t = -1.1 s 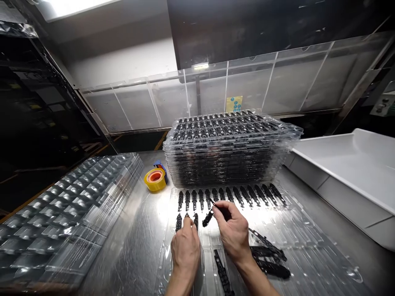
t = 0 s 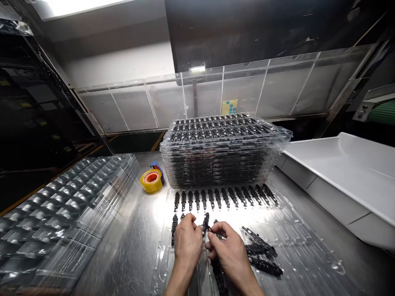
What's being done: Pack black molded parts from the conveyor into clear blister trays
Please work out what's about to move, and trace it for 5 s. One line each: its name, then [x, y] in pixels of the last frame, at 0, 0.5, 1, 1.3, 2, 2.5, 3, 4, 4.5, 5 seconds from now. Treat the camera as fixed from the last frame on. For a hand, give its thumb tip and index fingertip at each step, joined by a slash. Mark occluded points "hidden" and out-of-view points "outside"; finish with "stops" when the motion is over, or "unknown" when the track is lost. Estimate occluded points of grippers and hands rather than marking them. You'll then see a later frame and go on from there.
black molded part: [206, 223] [204, 219] [198, 220] [198, 221] hidden hidden hidden hidden hidden hidden
black molded part: hidden [220, 236] [220, 236] [220, 236] [208, 227] stops
black molded part: hidden [227, 223] [227, 220] [219, 219] [217, 222] [216, 224] [216, 224] [216, 220] [217, 226] [219, 226]
left hand: [197, 227]/[197, 221] [201, 227]/[201, 224] [195, 227]/[197, 223] [195, 226]/[201, 226] [198, 224]/[205, 224] [201, 227]/[207, 223] [199, 227]/[206, 222] [199, 226]/[205, 220] [197, 227]/[204, 219] [211, 230]/[217, 226]
right hand: [209, 231]/[212, 232] [224, 222]/[225, 227] [223, 219]/[226, 225] [220, 216]/[220, 215] [218, 228]/[208, 231] [221, 236]/[214, 229] [228, 229]/[221, 221] [223, 220]/[222, 226] [220, 226]/[215, 221] [259, 238]/[259, 235]

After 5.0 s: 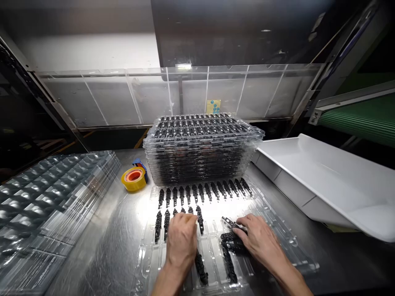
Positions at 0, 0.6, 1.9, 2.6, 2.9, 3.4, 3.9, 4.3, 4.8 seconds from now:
black molded part: [235, 225] [230, 210] hidden [208, 218] stops
black molded part: [231, 238] hidden [222, 225] [216, 217] stops
black molded part: [238, 247] [238, 247] [220, 233] [195, 231] [228, 228] [224, 216] stops
black molded part: [229, 265] [229, 265] [229, 265] [229, 265] [229, 265] [229, 265] [229, 265] [227, 252] [224, 242]
black molded part: [201, 268] [201, 268] [201, 268] [201, 268] [201, 268] [201, 268] [201, 268] [210, 272] [210, 272]
left hand: [194, 223]/[200, 219] [229, 244]/[228, 235] [218, 236]/[211, 230] [195, 232]/[196, 232] [211, 242]/[215, 233] [187, 258]/[199, 253] [200, 252]/[198, 256] [202, 273]/[212, 269] [211, 266]/[212, 266]
right hand: [236, 225]/[236, 223] [223, 208]/[219, 211] [230, 226]/[225, 220] [219, 214]/[215, 207] [240, 227]/[236, 223] [228, 218]/[227, 218] [236, 237]/[232, 237] [227, 258]/[230, 260] [228, 246]/[229, 248]

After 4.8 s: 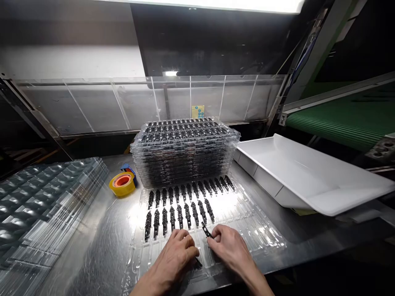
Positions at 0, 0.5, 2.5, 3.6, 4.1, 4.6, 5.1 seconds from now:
black molded part: [207, 232] [220, 200] [217, 211] stops
black molded part: [197, 261] [200, 254] [233, 214] hidden hidden hidden hidden
left hand: [197, 256]/[199, 256] [196, 248]/[202, 249] [218, 251]/[225, 240] unknown
right hand: [212, 236]/[214, 239] [225, 195]/[225, 199] [234, 208]/[230, 204] unknown

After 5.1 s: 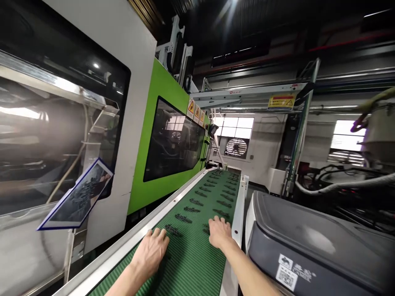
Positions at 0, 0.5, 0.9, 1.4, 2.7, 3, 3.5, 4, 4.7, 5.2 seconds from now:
left hand: [156, 260]/[164, 248] [170, 235]/[172, 231] [180, 236]/[184, 231] [192, 211]/[194, 209] unknown
right hand: [216, 237]/[211, 227] [219, 229]/[217, 221] [218, 234]/[215, 224] [220, 211]/[224, 208] unknown

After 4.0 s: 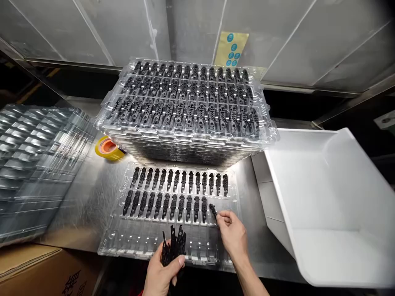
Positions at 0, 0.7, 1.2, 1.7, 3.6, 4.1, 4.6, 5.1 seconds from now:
bunch of black molded parts: [175, 248] [195, 248] [186, 246] [188, 255] outside [184, 273] [195, 259] [195, 250]
black molded part: hidden hidden [229, 228] [222, 262] [223, 244] [220, 210] stops
left hand: [183, 252]/[177, 246] [207, 255]/[197, 245] [201, 246]/[194, 241] [206, 255]/[195, 240] outside/[181, 272] unknown
right hand: [218, 214]/[219, 216] [206, 245]/[204, 245] [238, 228]/[238, 220] [239, 272]/[238, 277] [237, 258]/[233, 256] [225, 214]/[222, 219] [220, 236]/[214, 228] [226, 253]/[222, 255]

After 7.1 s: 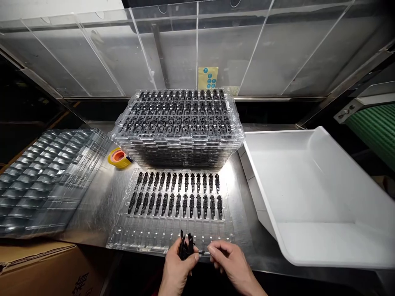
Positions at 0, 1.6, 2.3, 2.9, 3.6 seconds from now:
bunch of black molded parts: [186, 247] [182, 238] [187, 253] [168, 233] [169, 230]
black molded part: [204, 252] [220, 230] stops
black molded part: hidden [214, 242] [215, 225] stops
left hand: [201, 252]/[195, 250] [196, 251]/[191, 244] [193, 271]/[191, 253] [177, 239]/[176, 226] [174, 239]/[181, 226]
right hand: [208, 248]/[207, 255] [223, 254]/[223, 250] [205, 262]/[205, 248] [216, 238]/[217, 233] [207, 238]/[208, 241]

